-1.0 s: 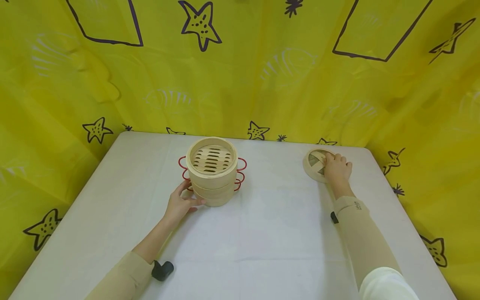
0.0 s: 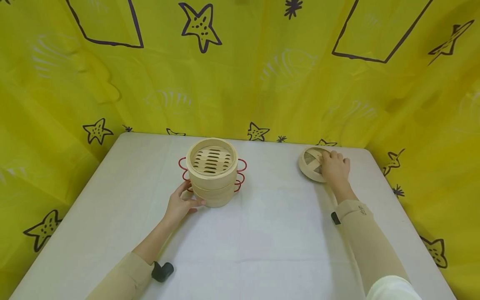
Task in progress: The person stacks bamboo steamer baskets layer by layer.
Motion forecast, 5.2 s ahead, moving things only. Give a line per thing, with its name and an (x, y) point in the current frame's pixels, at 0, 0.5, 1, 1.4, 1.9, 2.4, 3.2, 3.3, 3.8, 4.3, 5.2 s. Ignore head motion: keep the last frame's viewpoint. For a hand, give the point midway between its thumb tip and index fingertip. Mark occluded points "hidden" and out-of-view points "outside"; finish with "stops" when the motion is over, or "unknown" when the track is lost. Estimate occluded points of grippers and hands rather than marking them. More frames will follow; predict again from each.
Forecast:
round woven bamboo steamer lid: (315, 163) (309, 159) (301, 153) (294, 150) (284, 149) (277, 148) (263, 144) (260, 144) (248, 144) (237, 144) (218, 147)
right hand: (326, 156) (319, 153) (312, 150) (304, 148) (296, 146) (289, 144) (274, 140) (272, 141) (258, 140) (247, 138) (226, 141)

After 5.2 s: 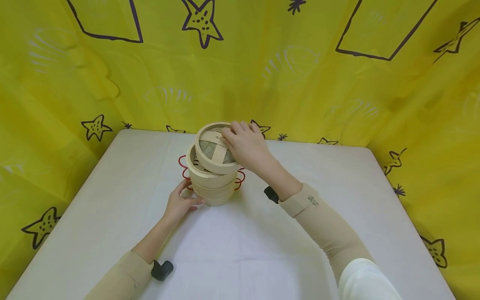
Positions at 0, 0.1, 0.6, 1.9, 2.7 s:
round woven bamboo steamer lid: (219, 145) (217, 145) (210, 146) stops
right hand: (227, 139) (224, 139) (217, 140) (213, 141) (213, 142)

